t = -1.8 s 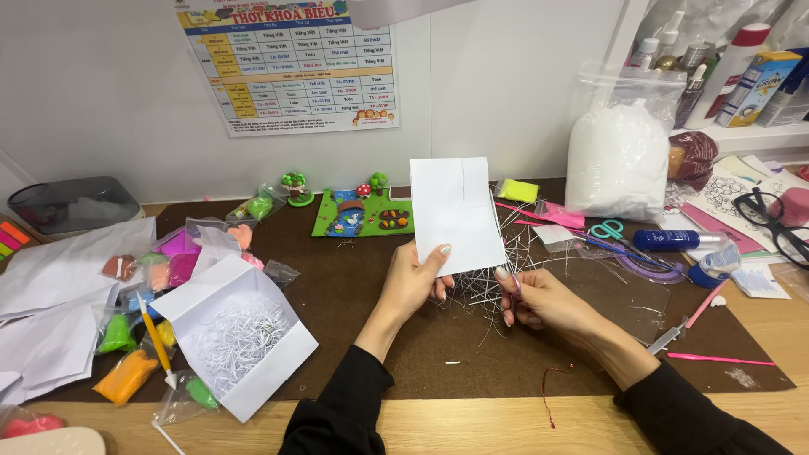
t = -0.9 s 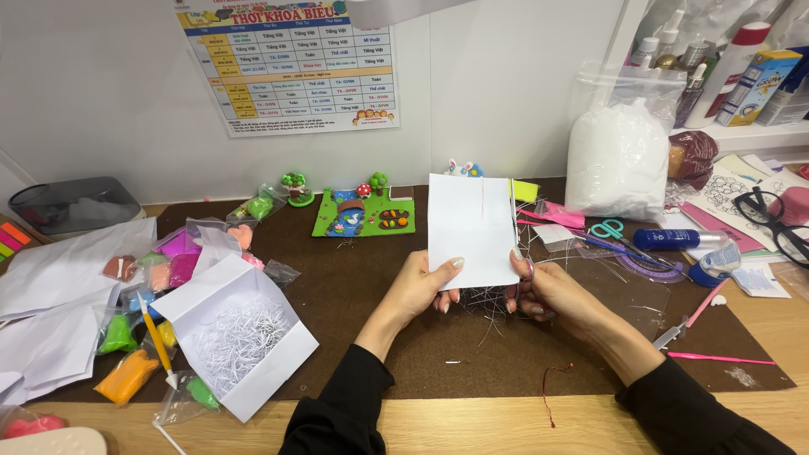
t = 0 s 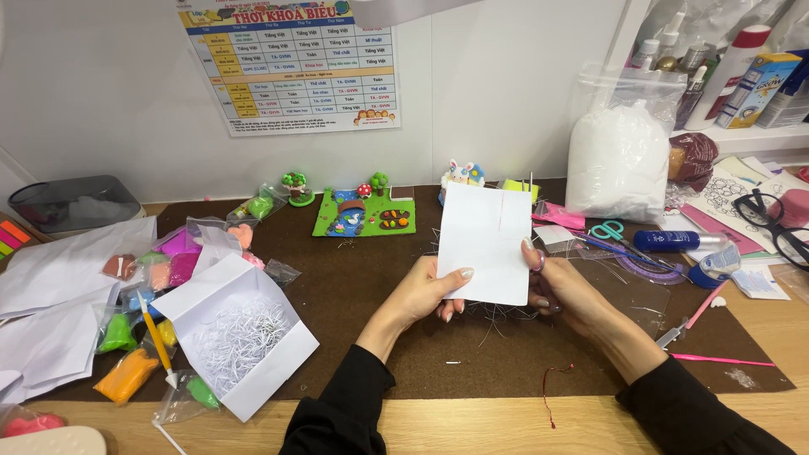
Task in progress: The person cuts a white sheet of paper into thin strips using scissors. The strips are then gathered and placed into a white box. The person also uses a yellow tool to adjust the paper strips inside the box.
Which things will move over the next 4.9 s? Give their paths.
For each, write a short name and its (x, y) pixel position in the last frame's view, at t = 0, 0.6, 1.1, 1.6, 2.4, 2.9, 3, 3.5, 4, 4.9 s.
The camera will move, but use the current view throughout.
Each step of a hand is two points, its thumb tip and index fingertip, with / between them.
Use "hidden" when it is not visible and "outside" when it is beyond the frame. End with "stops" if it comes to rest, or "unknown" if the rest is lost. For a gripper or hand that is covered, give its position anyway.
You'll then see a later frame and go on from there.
white sheet of paper: (485, 245) (462, 227) (478, 240) (482, 246) (430, 199) (432, 199) (431, 199) (427, 198) (440, 209) (453, 216)
purple-handled scissors: (535, 243) (512, 255) (526, 248) (531, 249) (497, 273) (496, 274) (497, 274) (498, 280) (501, 270) (510, 266)
left hand: (471, 273)/(469, 291) (450, 255)/(452, 269) (464, 268)/(461, 286) (467, 274)/(463, 290) (425, 232)/(431, 253) (426, 231)/(432, 251) (426, 232)/(431, 252) (422, 232)/(430, 256) (434, 238)/(441, 262) (445, 246)/(449, 268)
right hand: (523, 244)/(519, 283) (508, 258)/(501, 306) (510, 250)/(510, 288) (516, 246)/(518, 282) (489, 284)/(499, 324) (489, 284)/(500, 323) (489, 284)/(500, 324) (488, 289)/(502, 323) (492, 281)/(501, 317) (496, 274)/(502, 310)

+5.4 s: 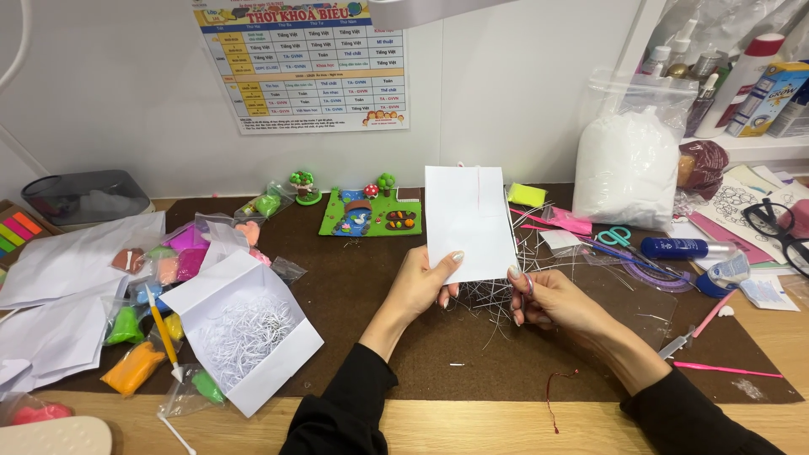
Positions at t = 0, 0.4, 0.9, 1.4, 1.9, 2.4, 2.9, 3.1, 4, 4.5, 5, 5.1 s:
white sheet of paper: (469, 224) (479, 233) (483, 238) (483, 234) (459, 219) (488, 243) (437, 204) (422, 198) (484, 243) (461, 221) (436, 199) (438, 200)
purple-handled scissors: (521, 265) (526, 254) (530, 252) (530, 252) (512, 263) (536, 248) (519, 256) (505, 271) (534, 244) (530, 245) (500, 277) (500, 277)
left hand: (460, 254)/(460, 275) (468, 264)/(465, 282) (470, 269)/(466, 287) (466, 262)/(466, 276) (447, 249)/(448, 264) (469, 272)/(465, 287) (433, 235)/(437, 253) (422, 226)/(426, 238) (468, 269)/(467, 283) (451, 250)/(455, 264) (430, 232)/(436, 256) (431, 233)/(436, 257)
right hand: (508, 268)/(512, 306) (519, 255)/(511, 304) (518, 253)/(515, 295) (527, 245)/(518, 293) (512, 263)/(504, 315) (524, 239)/(528, 288) (521, 252)/(509, 305) (513, 268)/(499, 327) (538, 242)/(515, 288) (535, 240)/(511, 293) (493, 287)/(502, 333) (494, 287)/(502, 333)

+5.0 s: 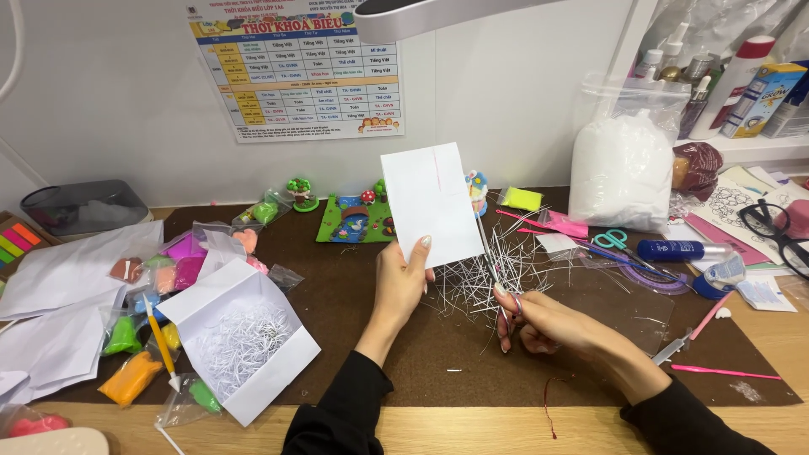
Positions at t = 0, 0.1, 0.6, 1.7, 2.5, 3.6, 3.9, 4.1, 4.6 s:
white sheet of paper: (431, 205) (433, 206) (435, 207) (428, 208) (439, 212) (440, 213) (442, 214) (451, 218) (453, 219)
left hand: (426, 238)/(432, 262) (427, 238)/(433, 262) (430, 239)/(436, 261) (425, 238)/(432, 261) (435, 243)/(442, 265) (436, 245)/(442, 267) (437, 244)/(444, 264) (443, 250)/(448, 266) (447, 248)/(451, 268)
right hand: (489, 291)/(499, 337) (490, 292)/(500, 338) (488, 292)/(501, 334) (490, 296)/(506, 328) (492, 290)/(505, 324) (492, 292)/(505, 327) (492, 291)/(504, 328) (498, 281)/(502, 323) (501, 275)/(497, 323)

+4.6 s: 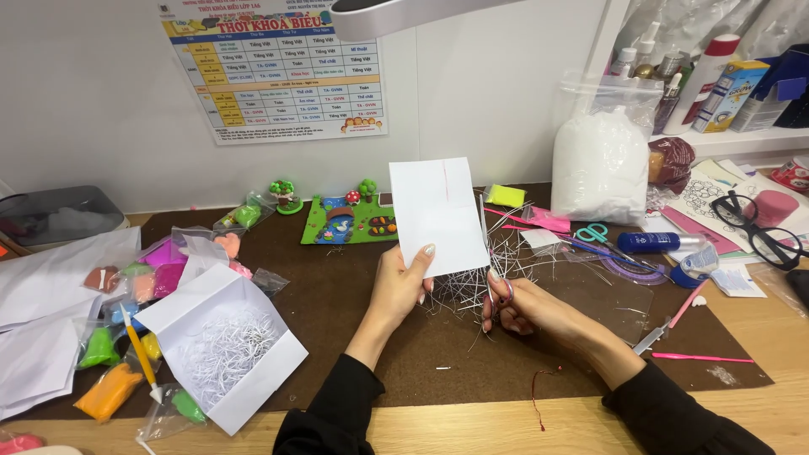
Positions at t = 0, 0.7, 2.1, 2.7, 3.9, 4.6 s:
white sheet of paper: (437, 217) (448, 222) (441, 219) (452, 224) (464, 237) (476, 249)
purple-handled scissors: (493, 269) (500, 273) (496, 272) (501, 264) (510, 256) (523, 247)
left hand: (432, 247)/(436, 267) (438, 251)/(442, 273) (433, 248)/(438, 272) (442, 254)/(443, 278) (452, 267)/(449, 287) (463, 278)/(460, 293)
right hand: (486, 272)/(483, 319) (484, 275)/(493, 310) (484, 278)/(490, 314) (489, 267)/(489, 308) (498, 256)/(497, 294) (510, 247)/(509, 281)

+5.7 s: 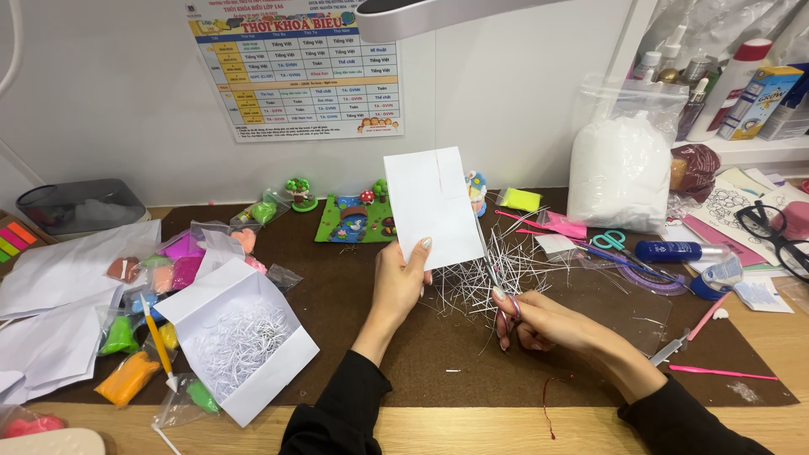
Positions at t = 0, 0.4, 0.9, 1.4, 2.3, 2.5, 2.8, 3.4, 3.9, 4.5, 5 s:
white sheet of paper: (432, 209) (434, 209) (431, 209) (427, 208) (457, 226) (455, 223) (461, 226) (466, 231) (474, 236) (480, 242) (480, 244)
purple-handled scissors: (497, 286) (497, 286) (498, 288) (501, 292) (508, 276) (509, 275) (511, 273) (517, 269) (522, 263) (528, 255) (528, 256)
left hand: (427, 239)/(431, 273) (428, 239)/(434, 273) (426, 239)/(433, 269) (424, 239)/(432, 266) (450, 254)/(453, 277) (447, 252)/(452, 275) (450, 255)/(454, 278) (458, 259)/(458, 282) (463, 266)/(461, 287) stops
right hand: (489, 295)/(499, 338) (489, 295)/(498, 335) (489, 298)/(499, 333) (488, 300)/(503, 331) (496, 278)/(500, 319) (496, 282)/(502, 320) (499, 276)/(503, 316) (503, 271)/(507, 309) (509, 267)/(511, 306) (521, 254)/(516, 295) (519, 257)/(518, 301)

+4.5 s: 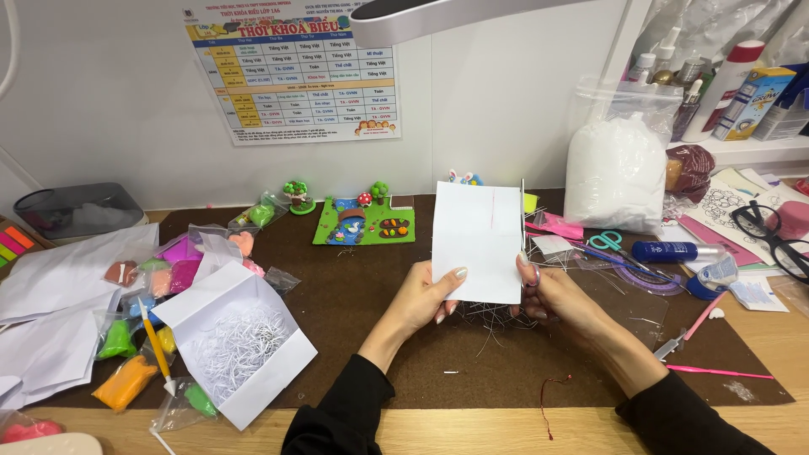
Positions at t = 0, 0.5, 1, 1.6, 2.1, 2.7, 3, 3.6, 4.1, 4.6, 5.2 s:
white sheet of paper: (477, 243) (477, 245) (477, 244) (484, 253) (427, 209) (429, 211) (430, 211) (431, 212) (429, 211) (427, 210) (436, 215)
purple-handled scissors: (525, 255) (525, 256) (522, 259) (531, 254) (494, 285) (495, 287) (494, 286) (494, 287) (494, 285) (495, 288) (499, 283)
left hand: (465, 271)/(461, 292) (465, 270)/(462, 290) (466, 271)/(463, 290) (470, 280)/(466, 296) (423, 241)/(427, 270) (424, 241)/(428, 275) (424, 242)/(429, 274) (425, 243)/(429, 276) (424, 241)/(429, 273) (424, 239)/(429, 274) (430, 246)/(435, 270)
right hand: (517, 255)/(513, 296) (515, 258)/(515, 301) (511, 260)/(512, 299) (517, 256)/(517, 291) (488, 292)/(496, 340) (488, 296)/(498, 340) (488, 294)/(496, 338) (486, 297)/(497, 336) (488, 295)/(497, 338) (487, 299)/(498, 336) (488, 293)/(499, 331)

